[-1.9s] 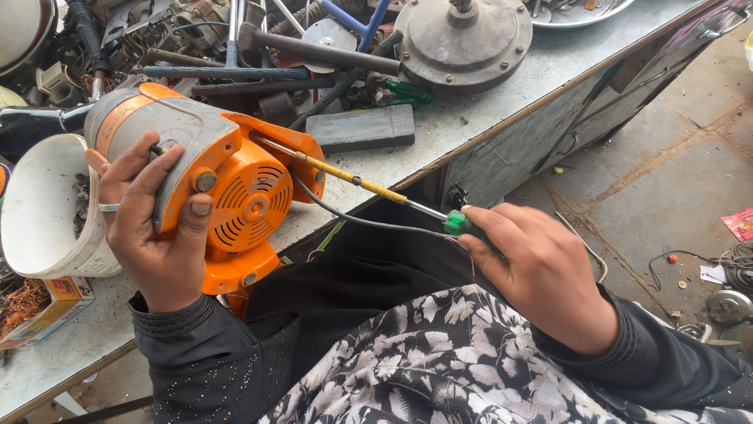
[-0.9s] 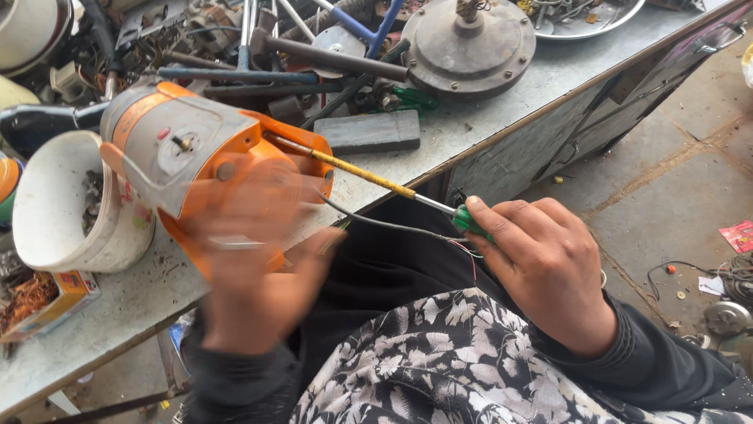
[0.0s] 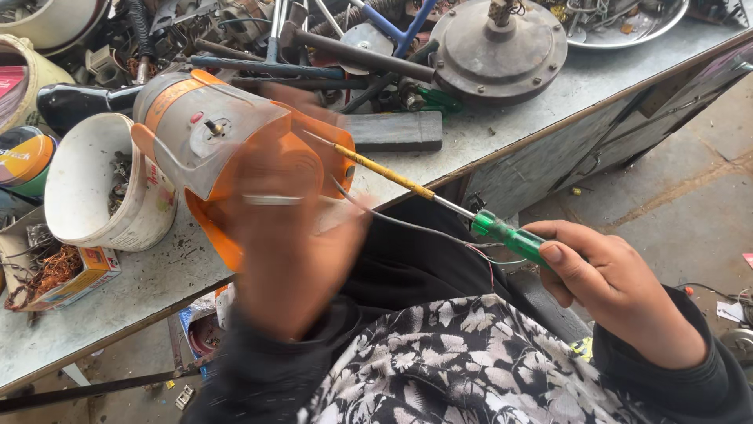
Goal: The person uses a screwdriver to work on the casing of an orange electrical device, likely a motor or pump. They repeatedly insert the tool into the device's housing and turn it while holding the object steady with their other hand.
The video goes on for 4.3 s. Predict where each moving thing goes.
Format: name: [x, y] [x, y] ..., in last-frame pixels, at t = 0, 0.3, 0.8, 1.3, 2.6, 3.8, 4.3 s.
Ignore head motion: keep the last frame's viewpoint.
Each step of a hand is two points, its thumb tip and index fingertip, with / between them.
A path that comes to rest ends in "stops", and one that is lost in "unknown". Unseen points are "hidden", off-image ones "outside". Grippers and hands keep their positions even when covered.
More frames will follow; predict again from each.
orange and grey motor unit: [235, 159] [243, 162] [250, 152] [252, 154] [251, 153] [246, 151] [239, 164]
left hand: [374, 205]/[319, 130] [254, 163]/[234, 126] [237, 159]/[233, 126] [234, 161]/[234, 127] [231, 162]/[232, 128] [229, 166]/[229, 131] [228, 169]/[229, 134]
right hand: [547, 249]/[519, 244] [528, 265]/[528, 226] [525, 255]/[522, 218] [505, 263]/[506, 235] [507, 255]/[506, 219] [498, 257]/[497, 216] [499, 266]/[496, 219]

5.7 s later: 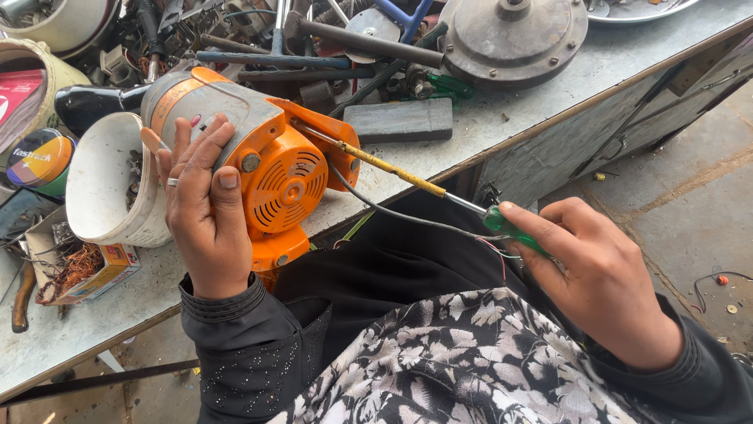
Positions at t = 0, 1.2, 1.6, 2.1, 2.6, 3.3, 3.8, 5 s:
orange and grey motor unit: [247, 163] [248, 163] [248, 162] [248, 165] [250, 160] [239, 169] [239, 169] [263, 147]
long screwdriver with green handle and yellow sleeve: [437, 191] [437, 193] [433, 203] [437, 181] [434, 198] [446, 165] [480, 264] [471, 247]
left hand: [228, 170]/[231, 131] [232, 168]/[232, 132] [232, 169]/[234, 132] [229, 170]/[231, 133] [231, 169]/[231, 130] [350, 280]/[356, 264] [242, 243]/[195, 209] [266, 224]/[172, 195]
right hand: [513, 252]/[504, 204] [508, 247]/[509, 205] [501, 259]/[499, 209] [500, 255]/[498, 204] [499, 259]/[492, 212] [510, 236]/[511, 192] [563, 304]/[538, 262] [539, 299]/[522, 256]

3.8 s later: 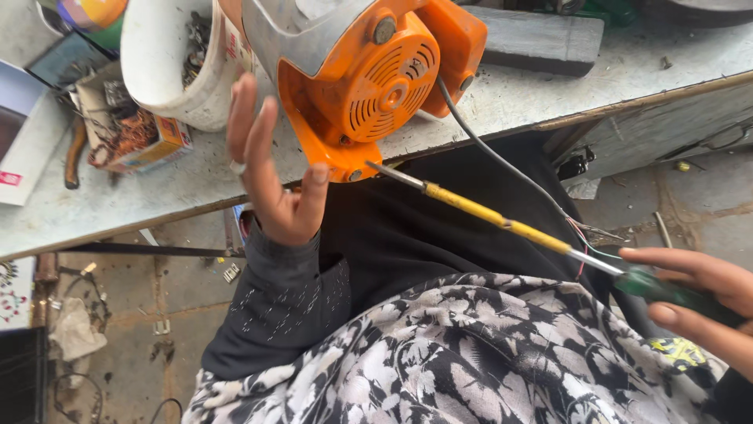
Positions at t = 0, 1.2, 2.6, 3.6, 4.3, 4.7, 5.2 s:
orange and grey motor unit: [353, 61] [378, 41] [400, 32] [383, 44] [379, 44] stops
long screwdriver with green handle and yellow sleeve: [558, 245] [566, 226] [465, 241] stops
left hand: [325, 161]/[283, 106] [349, 145]/[261, 80] [341, 107]/[341, 45] [328, 116]/[325, 48] stops
right hand: [652, 313]/[633, 260] [637, 305]/[627, 251] [541, 315]/[504, 269] [534, 319]/[514, 255] [535, 319]/[516, 258] [537, 317]/[517, 257] [528, 316]/[506, 254]

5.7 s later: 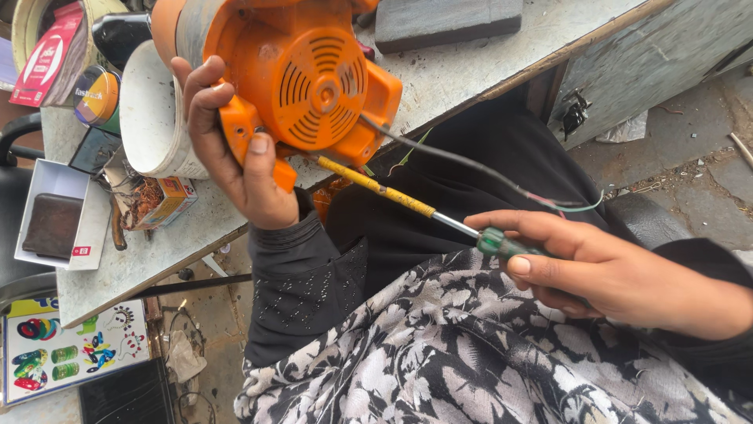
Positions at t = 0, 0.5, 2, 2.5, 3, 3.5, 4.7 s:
orange and grey motor unit: [280, 68] [275, 56] [257, 62] [261, 67] [270, 65] stops
long screwdriver with green handle and yellow sleeve: [424, 208] [415, 200] [418, 182] [415, 189] [434, 163] [434, 188] [434, 187]
left hand: [264, 141]/[235, 94] [261, 136]/[228, 102] [359, 169]/[353, 165] [279, 166]/[227, 136] [321, 182]/[244, 111] [329, 175]/[251, 120] [329, 179]/[244, 117]
right hand: [507, 266]/[476, 222] [497, 275]/[463, 211] [548, 236]/[521, 191] [541, 271]/[509, 233] [554, 223]/[557, 164] [550, 254]/[551, 204] [534, 256]/[545, 197]

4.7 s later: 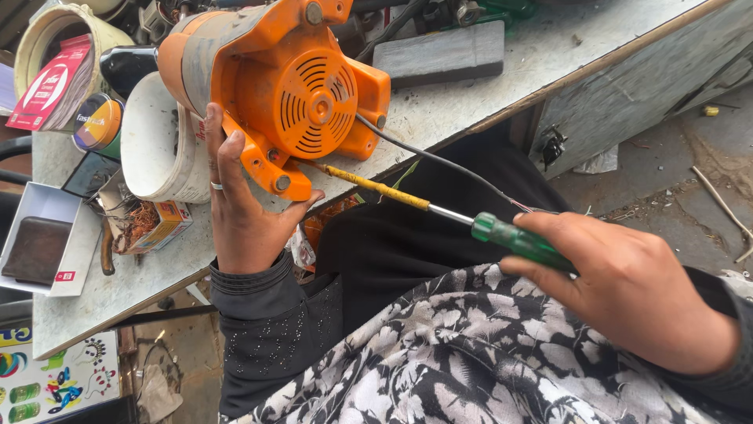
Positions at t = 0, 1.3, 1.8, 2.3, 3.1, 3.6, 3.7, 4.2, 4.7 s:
long screwdriver with green handle and yellow sleeve: [424, 205] [421, 195] [420, 190] [428, 191] [427, 186] [421, 194] [422, 191] [421, 196] [424, 199]
left hand: [323, 198]/[246, 138] [319, 194]/[249, 140] [320, 193]/[247, 139] [321, 192]/[259, 134] [197, 167]/[195, 139] [301, 200]/[203, 144] [317, 203]/[232, 142] [322, 191]/[235, 136] [326, 192]/[235, 138]
right hand: [517, 270]/[526, 215] [509, 249]/[516, 201] [512, 243]/[507, 199] [506, 241]/[498, 197] [500, 228]/[490, 183] [512, 230]/[495, 189] [510, 231]/[495, 190] [511, 244]/[506, 192] [516, 252]/[513, 202]

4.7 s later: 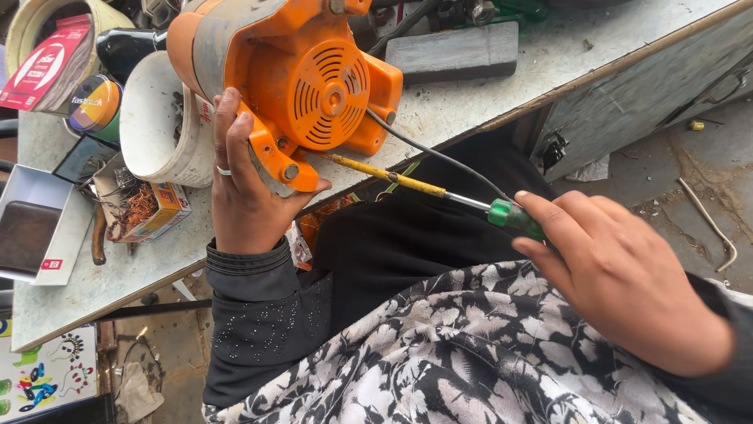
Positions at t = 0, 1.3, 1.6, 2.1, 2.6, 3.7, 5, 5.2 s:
left hand: [335, 183]/[248, 120] [334, 182]/[249, 116] [335, 183]/[246, 119] [334, 183]/[247, 119] [333, 183]/[248, 120] [388, 186]/[406, 181] [379, 182]/[391, 164] [378, 185]/[388, 165]
right hand: [528, 248]/[528, 198] [516, 252]/[521, 206] [522, 249]/[514, 205] [535, 248]/[516, 205] [532, 253]/[514, 210] [523, 249]/[505, 212] [547, 261]/[544, 206] [545, 257]/[538, 218]

